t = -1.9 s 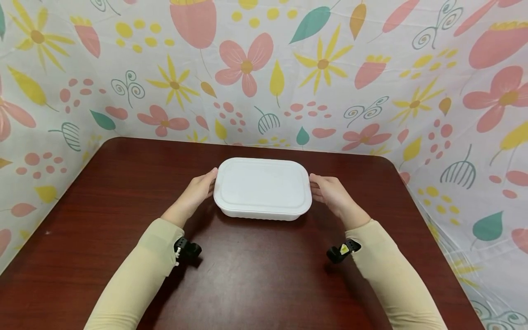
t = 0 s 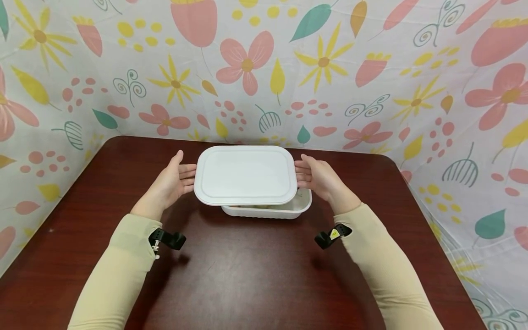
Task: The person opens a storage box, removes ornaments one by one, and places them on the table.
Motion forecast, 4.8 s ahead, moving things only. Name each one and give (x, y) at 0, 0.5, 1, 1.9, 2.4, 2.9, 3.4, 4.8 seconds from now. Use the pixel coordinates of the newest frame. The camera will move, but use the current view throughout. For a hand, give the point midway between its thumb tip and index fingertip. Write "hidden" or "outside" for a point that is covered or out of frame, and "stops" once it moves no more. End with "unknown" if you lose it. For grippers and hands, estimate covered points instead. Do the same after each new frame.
white plastic lid: (246, 175) (232, 175) (216, 176) (188, 177) (175, 179) (164, 180) (157, 184) (160, 190)
right hand: (306, 159) (293, 158) (276, 158) (248, 159) (235, 161) (220, 164) (203, 170) (194, 186)

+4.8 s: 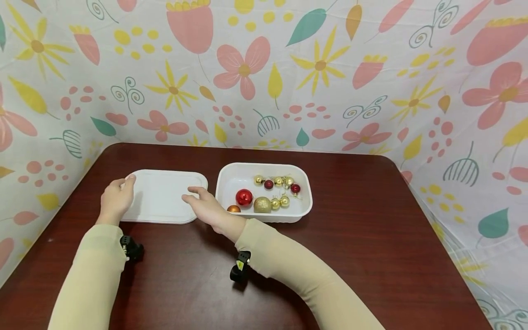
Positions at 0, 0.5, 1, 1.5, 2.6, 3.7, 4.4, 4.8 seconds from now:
large glittery gold ornament: (262, 205) (262, 205) hidden hidden (261, 204) (291, 181) (319, 180) (321, 187)
left hand: (134, 177) (167, 170) (204, 175) (223, 181) (227, 186) (226, 188) (221, 187) (221, 188)
right hand: (193, 191) (205, 193) (237, 190) (256, 193) (267, 202) (297, 181) (327, 177) (331, 185)

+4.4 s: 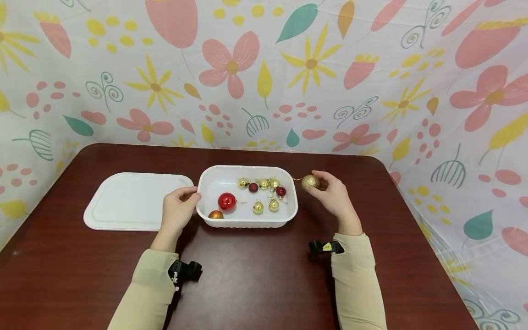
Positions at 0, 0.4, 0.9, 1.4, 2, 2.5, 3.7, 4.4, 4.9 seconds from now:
small shiny gold ornament: (273, 206) (273, 206) (273, 206) (273, 206) (273, 206) (273, 206) (272, 204) (278, 189) (302, 181)
right hand: (318, 179) (321, 187) (320, 189) (318, 187) (308, 181) (284, 190) (278, 204) (286, 189) (310, 179)

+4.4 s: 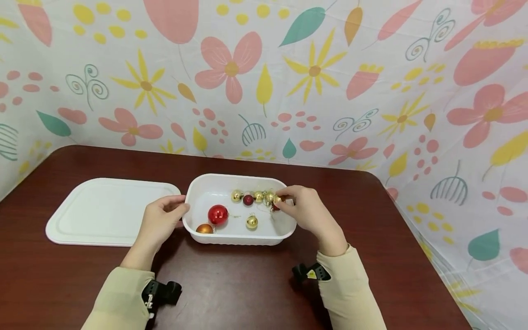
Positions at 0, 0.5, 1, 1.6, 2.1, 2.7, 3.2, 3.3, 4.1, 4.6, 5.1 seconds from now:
small shiny gold ornament: (277, 200) (303, 191) (319, 194) (320, 199) (318, 201) hidden hidden hidden (316, 204) stops
right hand: (285, 200) (310, 190) (326, 192) (327, 199) (325, 201) (320, 193) (294, 191) (290, 191) (260, 213) (257, 221) (262, 217)

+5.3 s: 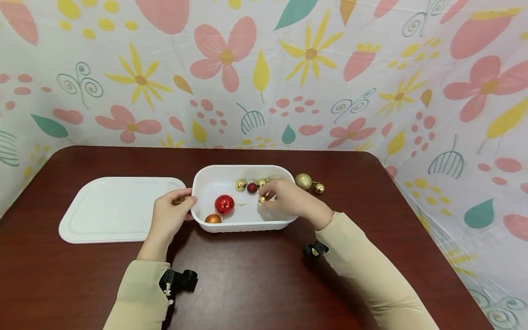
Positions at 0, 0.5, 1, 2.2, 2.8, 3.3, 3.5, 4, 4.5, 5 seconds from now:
small shiny gold ornament: (262, 200) (278, 188) (304, 176) (315, 182) stops
right hand: (270, 201) (285, 188) (311, 177) (324, 180) (319, 171) (288, 175) (276, 179) (255, 189) (236, 198) (232, 205)

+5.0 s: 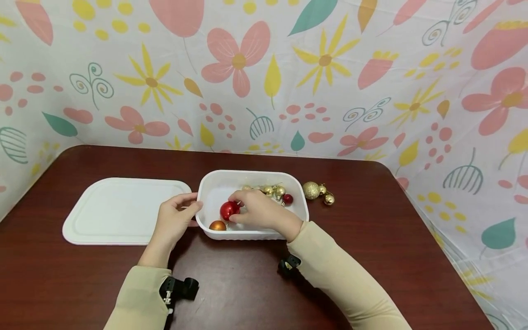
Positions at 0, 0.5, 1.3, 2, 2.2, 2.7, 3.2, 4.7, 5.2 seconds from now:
large shiny red ornament: (229, 211) (240, 207) (280, 193) (323, 186) (327, 188) (325, 194) (322, 200) (325, 203) hidden
right hand: (238, 211) (249, 207) (290, 192) (333, 185) (338, 188) (336, 194) (332, 200) (327, 190) (309, 189)

